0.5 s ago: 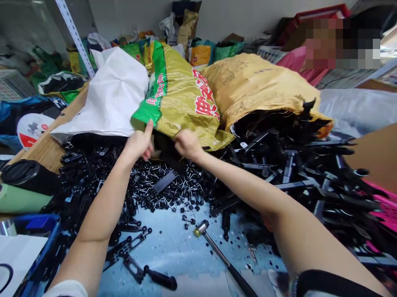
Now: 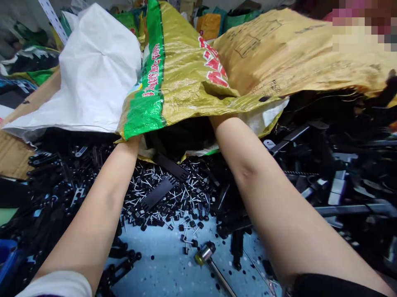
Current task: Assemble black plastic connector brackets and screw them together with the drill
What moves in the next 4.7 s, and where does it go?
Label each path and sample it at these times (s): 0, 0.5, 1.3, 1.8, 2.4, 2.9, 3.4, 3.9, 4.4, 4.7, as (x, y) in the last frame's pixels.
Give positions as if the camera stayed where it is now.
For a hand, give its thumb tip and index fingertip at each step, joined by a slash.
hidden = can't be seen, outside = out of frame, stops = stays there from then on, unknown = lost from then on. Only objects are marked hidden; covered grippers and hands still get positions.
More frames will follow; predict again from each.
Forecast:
green and gold woven sack: (178, 78) (178, 81) (174, 88) stops
long black forked arm: hidden hidden hidden hidden hidden hidden (258, 245) outside outside outside

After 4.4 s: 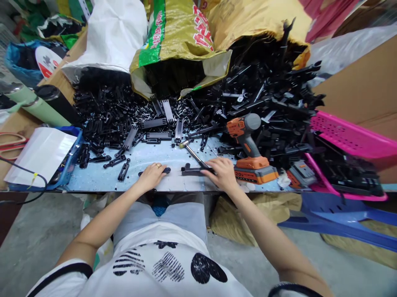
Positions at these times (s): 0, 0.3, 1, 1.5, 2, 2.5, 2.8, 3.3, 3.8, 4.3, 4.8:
small black-handled mallet: (198, 160) (198, 160) (198, 160) (207, 167) (211, 166) (215, 165) stops
narrow black plastic link: hidden hidden hidden (153, 185) (153, 185) (153, 185) (151, 185) (156, 200) (165, 226) hidden hidden
wide black slotted bracket: (156, 172) (156, 172) (154, 174) (163, 175) (163, 175) (160, 175) (159, 175) (163, 176) (175, 236) hidden hidden
long black forked arm: (197, 172) (182, 181) (177, 178) (187, 180) (187, 180) (187, 180) (184, 178) (183, 179) (192, 239) hidden hidden
narrow black plastic link: hidden hidden hidden hidden hidden hidden hidden hidden hidden (153, 144) (156, 157)
wide black slotted bracket: (179, 130) (179, 130) (179, 130) (179, 130) (179, 130) (179, 130) (179, 130) (179, 130) (179, 130) (179, 129) (176, 160)
left hand: (165, 173)/(167, 167) (167, 174)/(169, 167) (170, 183)/(168, 172) (171, 144)/(174, 145) (147, 154)/(151, 153) (144, 174)/(148, 176) (146, 178)/(149, 173) (165, 184)/(166, 172) (149, 228)/(173, 216) (159, 144)/(158, 144) (154, 156)/(158, 150)
right hand: (203, 170)/(205, 161) (181, 182)/(182, 177) (175, 180)/(178, 177) (204, 162)/(202, 157) (189, 140)/(188, 136) (179, 156)/(178, 155) (177, 170)/(177, 172) (179, 180)/(179, 172) (193, 220)/(174, 206) (175, 129)/(183, 119) (180, 164)/(182, 151)

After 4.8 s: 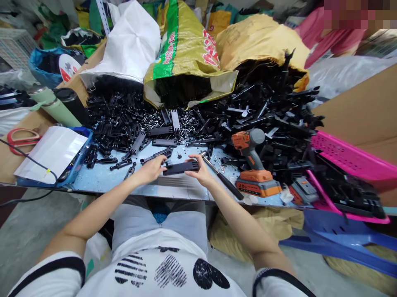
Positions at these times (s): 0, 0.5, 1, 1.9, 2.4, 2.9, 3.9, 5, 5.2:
narrow black plastic link: (163, 163) (160, 163) (165, 167) hidden hidden hidden hidden (163, 187) (163, 187)
wide black slotted bracket: (182, 167) (175, 170) (177, 171) (168, 178) (164, 178) (162, 179) (162, 179) (169, 177) (169, 177)
long black forked arm: hidden hidden hidden hidden (192, 141) (187, 188) (184, 184) (190, 177) (190, 177)
left hand: (161, 162)/(165, 156) (161, 164)/(163, 156) (163, 169)/(167, 160) (163, 176)/(167, 163) (165, 180)/(170, 174) (177, 190)/(176, 176) (178, 191)/(175, 175) (171, 160)/(171, 159) (153, 174)/(152, 173)
right hand: (187, 171)/(189, 159) (171, 162)/(168, 154) (175, 166)/(171, 154) (189, 142)/(188, 134) (196, 142)/(193, 140) (182, 190)/(184, 186) (183, 188)/(186, 184) (184, 153)/(184, 152) (185, 167)/(187, 167)

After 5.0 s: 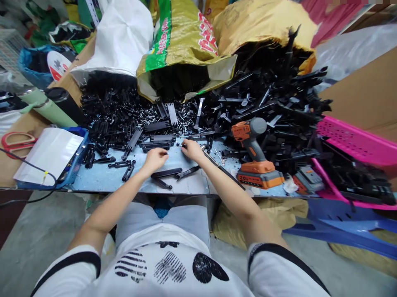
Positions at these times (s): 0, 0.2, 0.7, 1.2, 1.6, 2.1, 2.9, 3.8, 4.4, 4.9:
narrow black plastic link: (162, 184) (162, 184) (161, 184) (160, 184) (161, 185) (170, 208) hidden hidden hidden hidden
wide black slotted bracket: (167, 173) (167, 173) (167, 174) (165, 173) (167, 174) (179, 210) hidden hidden hidden hidden
long black forked arm: (189, 172) (189, 172) (183, 176) (181, 175) (187, 176) (189, 209) hidden hidden hidden hidden
narrow black plastic link: hidden hidden hidden hidden hidden hidden hidden (160, 157) (164, 168) (165, 167)
wide black slotted bracket: (172, 114) (172, 114) (172, 114) (172, 114) (172, 114) (172, 114) (170, 112) (181, 170) (179, 172) (172, 173)
left hand: (168, 157)/(168, 155) (150, 172)/(149, 171) (153, 174)/(154, 172) (152, 179)/(158, 174) (157, 180)/(160, 174) (170, 194)/(168, 198) (139, 133)/(136, 128) (158, 155)/(156, 153) (166, 169)/(169, 161) (162, 166)/(166, 155)
right hand: (182, 148)/(181, 147) (182, 163)/(184, 162) (181, 167)/(183, 168) (179, 170)/(178, 168) (182, 181)/(178, 170) (195, 205)/(196, 201) (172, 120)/(174, 113) (177, 165)/(178, 155) (175, 171)/(171, 158) (169, 173)/(169, 156)

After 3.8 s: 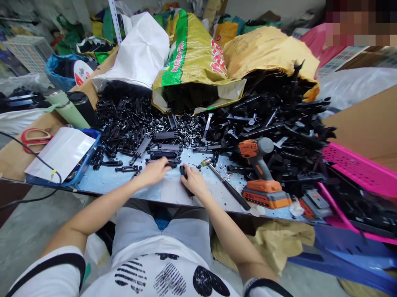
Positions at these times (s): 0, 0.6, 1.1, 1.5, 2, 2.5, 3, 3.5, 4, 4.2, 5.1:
narrow black plastic link: (169, 165) (173, 177) (175, 176) hidden hidden hidden hidden (167, 193) stops
wide black slotted bracket: (187, 180) (187, 182) (182, 182) (170, 181) (162, 184) (166, 183) (164, 184) (173, 184) stops
long black forked arm: (207, 128) (207, 128) (207, 128) (208, 123) (192, 178) (191, 196) (188, 191) (198, 191) stops
left hand: (166, 163)/(164, 161) (174, 178)/(177, 170) (172, 175)/(176, 164) (167, 186)/(177, 179) (162, 186)/(172, 180) (173, 187)/(180, 181) (179, 195)/(179, 182) (191, 156)/(193, 154) (172, 159)/(176, 158) (153, 176)/(157, 176) (155, 183)/(157, 186)
right hand: (183, 175)/(184, 165) (182, 181)/(179, 167) (178, 182)/(179, 165) (204, 128)/(201, 127) (197, 181)/(189, 178) (192, 199)/(195, 194) (189, 194)/(191, 191) (199, 168)/(197, 167) (192, 181)/(191, 180) (190, 185)/(189, 187) (185, 186)/(185, 186)

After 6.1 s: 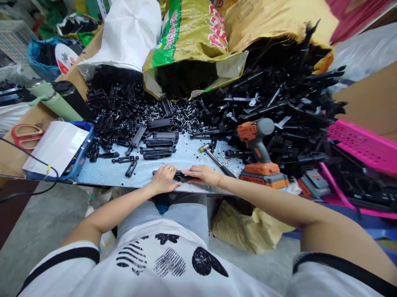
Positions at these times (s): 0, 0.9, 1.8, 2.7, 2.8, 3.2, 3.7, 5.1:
narrow black plastic link: (166, 193) (167, 216) hidden hidden hidden hidden hidden hidden
wide black slotted bracket: (171, 174) (176, 220) hidden hidden hidden hidden hidden hidden
long black forked arm: (190, 177) (189, 227) hidden hidden hidden hidden hidden hidden
wide black slotted bracket: hidden hidden (198, 169) (198, 166) (193, 168) (188, 174) (182, 173) (173, 177)
narrow black plastic link: hidden hidden (165, 156) (166, 164) (164, 170) (163, 165) (171, 165) hidden
left hand: (181, 183)/(176, 172) (164, 220)/(177, 191) (176, 158)/(171, 140) (161, 167)/(159, 168) (158, 175)/(157, 173) (167, 168)/(167, 162) (171, 169)/(174, 161) (168, 178)/(178, 174)
right hand: (189, 181)/(182, 172) (154, 183)/(156, 179) (212, 174)/(210, 167) (194, 169)/(195, 162) (192, 174)/(189, 166) (184, 163)/(188, 155) (182, 159)/(175, 154) unknown

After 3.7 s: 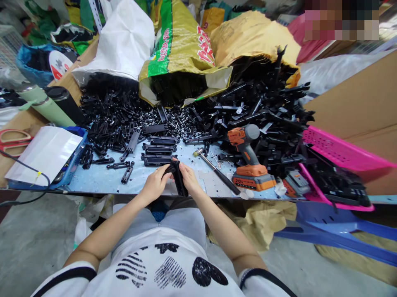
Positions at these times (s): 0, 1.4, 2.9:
wide black slotted bracket: (179, 177) (171, 182) (159, 178)
long black forked arm: (198, 139) hidden (180, 183)
left hand: (169, 174)/(171, 166) (165, 183)/(175, 179) (176, 188)/(173, 171)

